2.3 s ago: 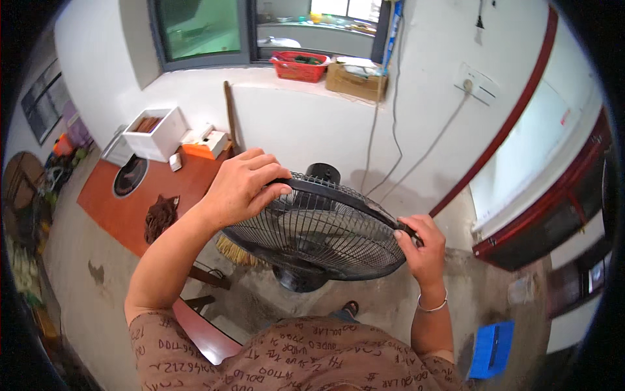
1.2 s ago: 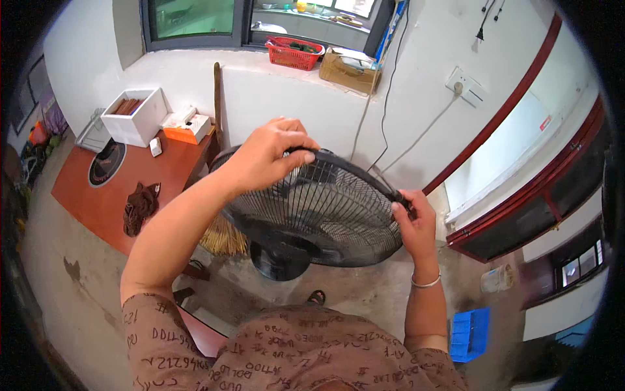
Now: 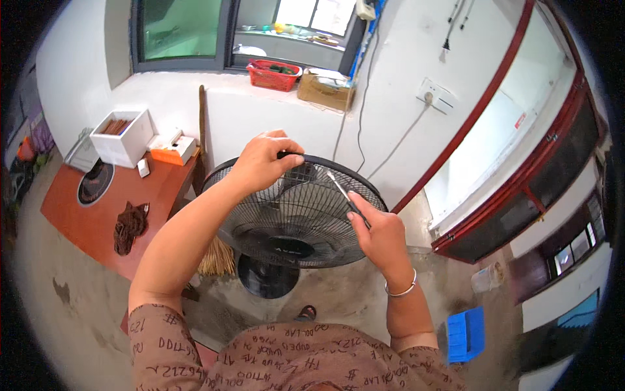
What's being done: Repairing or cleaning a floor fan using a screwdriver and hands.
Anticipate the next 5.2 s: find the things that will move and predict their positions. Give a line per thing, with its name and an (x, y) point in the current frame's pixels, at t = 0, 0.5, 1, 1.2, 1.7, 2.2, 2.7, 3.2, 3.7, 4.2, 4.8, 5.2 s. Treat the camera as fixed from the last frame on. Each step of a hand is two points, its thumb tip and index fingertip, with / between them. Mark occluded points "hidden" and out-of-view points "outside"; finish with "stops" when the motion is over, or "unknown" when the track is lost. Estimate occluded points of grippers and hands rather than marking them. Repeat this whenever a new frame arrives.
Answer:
black floor fan: (295, 213) (295, 212) (298, 214) (304, 214) (303, 214) (301, 215) (302, 214) (301, 212) (301, 215) (309, 223) (325, 231) (329, 237)
black-handled screwdriver: (351, 202) (339, 205) (335, 200) (339, 196) (332, 194) (339, 199) (343, 196) (339, 196) (345, 211) (376, 226) (397, 225) (379, 239)
left hand: (298, 161)/(297, 153) (293, 160)/(294, 152) (296, 162)/(297, 154) (297, 164)/(298, 155) (298, 161)/(298, 153) (300, 164)/(300, 155) (300, 165)/(300, 157) (301, 164)/(302, 156) (296, 163)/(297, 155) (282, 172)/(282, 159) (275, 194)/(272, 179) (294, 213)/(267, 194)
right hand: (352, 214)/(353, 191) (337, 217)/(342, 195) (340, 219)/(338, 193) (343, 218)/(339, 194) (334, 215)/(333, 190) (341, 220)/(340, 195) (346, 218)/(346, 194) (341, 215)/(342, 192) (357, 232)/(355, 201) (381, 235)/(379, 215) (404, 232)/(400, 217) (386, 244)/(380, 233)

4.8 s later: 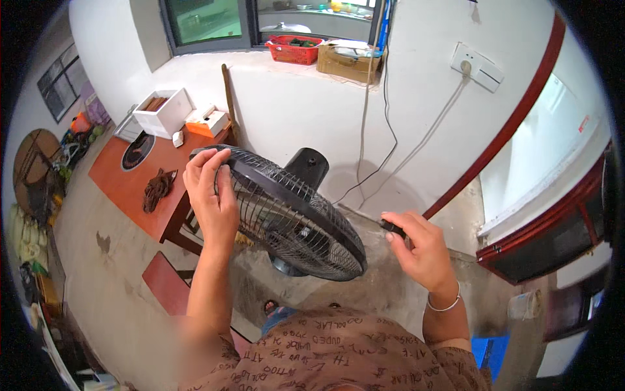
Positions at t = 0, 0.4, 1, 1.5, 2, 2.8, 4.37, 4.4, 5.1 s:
black floor fan: (285, 213) (285, 221) (268, 211) (272, 222) (269, 212) (276, 203) (266, 208) (266, 208) (262, 203)
black-handled screwdriver: (381, 225) (357, 236) (313, 231) (316, 235) (312, 229) (253, 190) (243, 213) (244, 213) (222, 177)
left hand: (229, 167)/(227, 151) (240, 188)/(217, 166) (203, 172)/(195, 170) (260, 227)/(207, 214) (255, 230)/(217, 225) (241, 231)/(224, 234) (226, 237)/(220, 245) (224, 237)/(220, 247) (219, 231)/(217, 239)
right hand: (390, 235)/(386, 214) (367, 246)/(359, 230) (322, 243)/(310, 226) (328, 239)/(307, 232) (328, 229)/(304, 225) (268, 187)/(249, 189) (264, 214)/(241, 210) (264, 215)/(241, 210) (237, 170)/(219, 176)

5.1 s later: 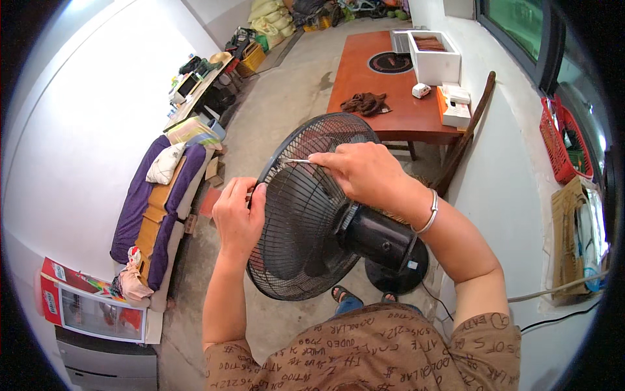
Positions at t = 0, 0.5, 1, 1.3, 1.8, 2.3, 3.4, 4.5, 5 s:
black-handled screwdriver: (313, 162) (310, 167) (302, 169) (304, 169) (306, 166) (304, 151) (295, 163) (309, 154) (310, 149)
left hand: (258, 185)/(254, 186) (258, 186)/(253, 185) (263, 175)/(257, 169) (264, 168)/(260, 163) (263, 171)/(261, 164) (265, 175)/(262, 165) (261, 178)/(259, 169) (270, 178)/(266, 166) (272, 180)/(269, 168)
right hand: (330, 172)/(315, 159) (323, 178)/(310, 167) (316, 179)/(302, 166) (316, 182)/(304, 167) (319, 178)/(306, 164) (326, 157)/(301, 148) (314, 171)/(294, 157) (317, 159)/(317, 146) (314, 153)/(317, 142)

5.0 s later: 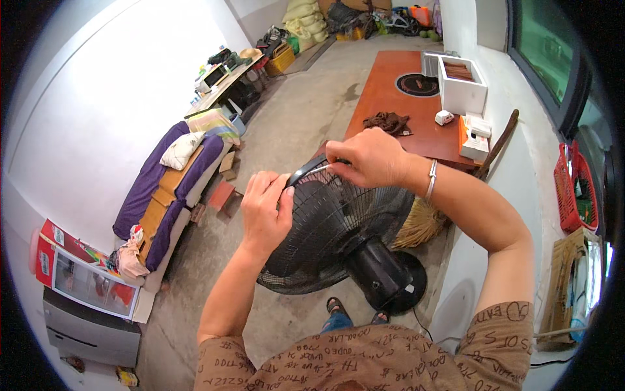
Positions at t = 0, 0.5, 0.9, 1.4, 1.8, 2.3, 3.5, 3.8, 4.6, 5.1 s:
black-handled screwdriver: (329, 165) (331, 158) (326, 160) (326, 181) (320, 186) (320, 185) (318, 185) (317, 184) (347, 158) (344, 161)
left hand: (287, 189)/(286, 177) (293, 185)/(290, 174) (289, 186)/(287, 174) (288, 180)/(287, 168) (284, 180)/(282, 169) (287, 173)/(283, 167) (298, 156)/(290, 156) (308, 150)/(298, 150) (312, 148)/(306, 148) (309, 149)/(304, 149)
right hand: (332, 170)/(337, 159) (328, 162)/(340, 148) (322, 160)/(336, 148) (334, 192)/(330, 179) (323, 194)/(322, 180) (322, 192)/(319, 181) (319, 194)/(316, 180) (321, 193)/(316, 179) (356, 167)/(349, 156) (353, 171)/(345, 162)

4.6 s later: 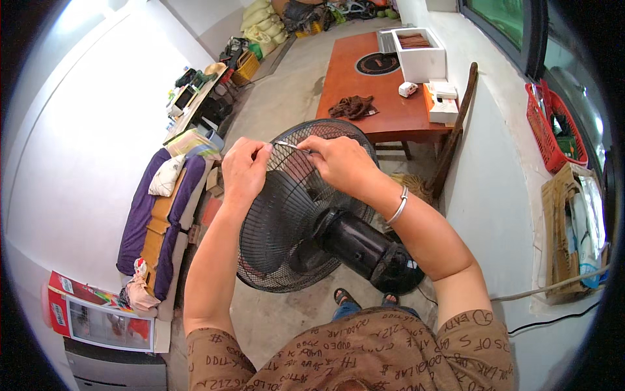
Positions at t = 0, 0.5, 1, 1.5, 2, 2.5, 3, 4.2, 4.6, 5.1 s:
black floor fan: (308, 210) (305, 211) (304, 211) (306, 211) (303, 212) (300, 211) (302, 210) (298, 213) (298, 215) (292, 221)
black-handled screwdriver: (302, 150) (300, 152) (298, 153) (297, 152) (287, 155) (293, 160) (296, 154) (268, 139) (269, 135) (282, 150)
left hand: (268, 148)/(264, 149) (266, 149)/(263, 150) (265, 149)/(262, 150) (266, 149)/(263, 150) (258, 146)/(257, 149) (257, 144)/(258, 145) (268, 147)/(261, 142) (254, 145)/(263, 147) (258, 148)/(268, 149) (259, 153)/(268, 150)
right hand: (312, 156)/(304, 146) (309, 160)/(301, 154) (309, 160)/(302, 152) (307, 161)/(300, 153) (302, 169)/(295, 157) (297, 168)/(293, 155) (300, 158)/(296, 148) (265, 124)/(267, 123) (263, 127)/(259, 124) (303, 158)/(288, 148)

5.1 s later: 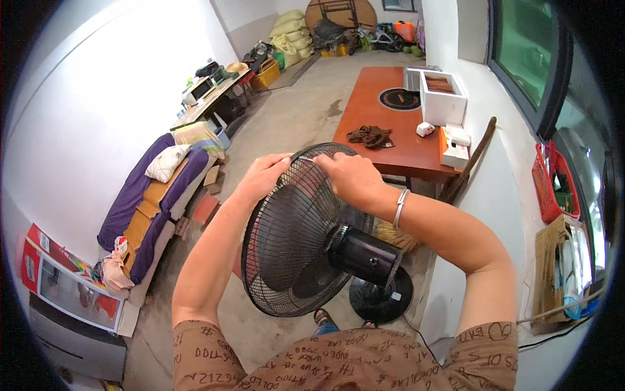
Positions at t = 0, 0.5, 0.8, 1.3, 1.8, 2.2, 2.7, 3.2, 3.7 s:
black floor fan: (308, 232) (312, 236) (314, 235) (317, 239) (315, 233) (312, 229) (323, 230) (315, 228) (315, 228)
black-handled screwdriver: (314, 161) (319, 161) (322, 162) (327, 162) (350, 173) (392, 162) (344, 150) (337, 144) (334, 145)
left hand: (290, 159)/(297, 159) (291, 156)/(300, 158) (289, 156)/(301, 161) (309, 180)/(311, 168) (321, 181)/(326, 164) (305, 175)/(309, 161) (308, 175)/(317, 161) (292, 169)/(299, 166) (288, 178)/(296, 168)
right hand: (333, 173)/(320, 161) (322, 154)/(317, 149) (319, 148)/(317, 142) (346, 165)/(337, 164) (370, 191)/(359, 171) (409, 187)/(399, 163) (338, 161)/(335, 151) (331, 158)/(329, 149) (330, 156)/(328, 147)

